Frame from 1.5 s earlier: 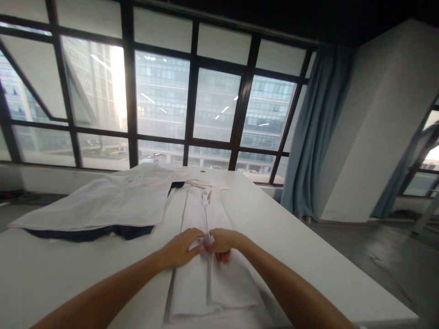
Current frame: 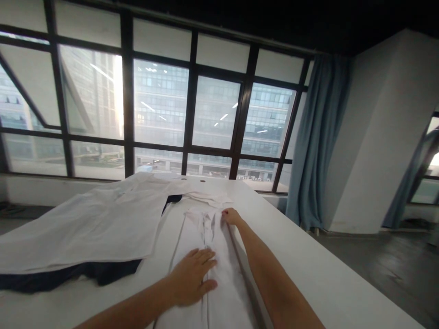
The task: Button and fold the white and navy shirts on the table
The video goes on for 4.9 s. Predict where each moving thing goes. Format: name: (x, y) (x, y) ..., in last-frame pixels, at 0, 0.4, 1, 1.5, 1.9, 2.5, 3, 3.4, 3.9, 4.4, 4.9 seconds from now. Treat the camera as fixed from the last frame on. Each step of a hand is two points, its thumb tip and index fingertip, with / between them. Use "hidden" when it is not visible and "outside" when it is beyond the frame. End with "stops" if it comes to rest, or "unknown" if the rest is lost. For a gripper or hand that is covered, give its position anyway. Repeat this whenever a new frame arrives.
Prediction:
white button-up shirt: (211, 265) (207, 260) (204, 262) (200, 260) (200, 257) (201, 263) (204, 283) (202, 282) (203, 290) (203, 269) (202, 260)
left hand: (217, 286)/(220, 265) (216, 284)/(219, 262) (205, 249)/(204, 233) (195, 225)/(197, 224) (194, 221)/(194, 221) (199, 234)/(195, 223) (193, 293)/(198, 262) (173, 284)/(188, 273) (168, 312)/(184, 300) (180, 244)/(176, 261) (177, 241)/(169, 248)
right hand: (224, 215)/(223, 216) (222, 211)/(222, 213) (205, 229)/(213, 221) (203, 220)/(201, 219) (199, 223)/(201, 223) (200, 229)/(204, 219) (218, 253)/(217, 236) (230, 264)/(222, 245) (241, 299)/(225, 285) (227, 240)/(231, 258) (227, 245)/(230, 239)

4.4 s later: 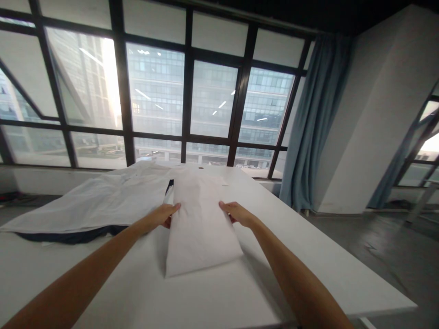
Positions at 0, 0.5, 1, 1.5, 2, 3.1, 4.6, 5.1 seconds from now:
white button-up shirt: (200, 226) (200, 225) (198, 230) (199, 229) (198, 229) (208, 221) (284, 215) (284, 215)
left hand: (183, 207)/(179, 221) (180, 211)/(174, 217) (201, 247)/(199, 231) (194, 216)/(192, 208) (191, 214)/(189, 207) (183, 226)/(183, 216) (160, 213)/(154, 212) (160, 181)/(156, 183)
right hand: (218, 206)/(222, 220) (220, 214)/(223, 211) (200, 235)/(201, 222) (202, 217)/(204, 208) (203, 211)/(207, 204) (193, 229)/(197, 218) (242, 209)/(241, 208) (242, 213)/(244, 217)

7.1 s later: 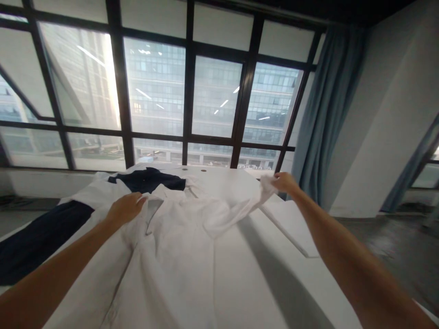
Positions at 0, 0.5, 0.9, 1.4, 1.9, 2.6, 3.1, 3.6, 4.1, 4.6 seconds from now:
white button-up shirt: (171, 256) (194, 256) (190, 273) outside (203, 247) (202, 234) (199, 234) (201, 245) (202, 265) (203, 263)
left hand: (146, 197)/(142, 203) (177, 206)/(176, 204) (167, 243)/(177, 229) (174, 283)/(174, 278) (180, 198)/(176, 201) (186, 188)/(186, 189) (188, 192)/(194, 189) (181, 194)/(185, 193) (187, 205)/(187, 204) (191, 208)/(191, 206)

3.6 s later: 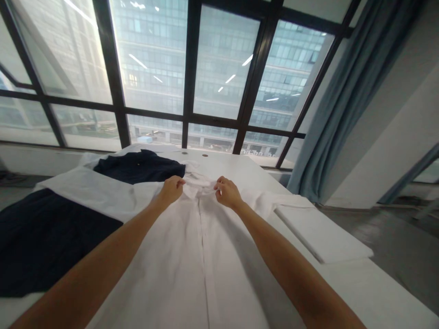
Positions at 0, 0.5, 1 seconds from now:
white button-up shirt: (202, 251) (203, 269) (204, 269)
left hand: (180, 185)/(184, 183) (187, 199)/(187, 197) (191, 204)/(191, 201)
right hand: (219, 191)/(214, 190) (210, 201)/(210, 201) (208, 203)/(205, 203)

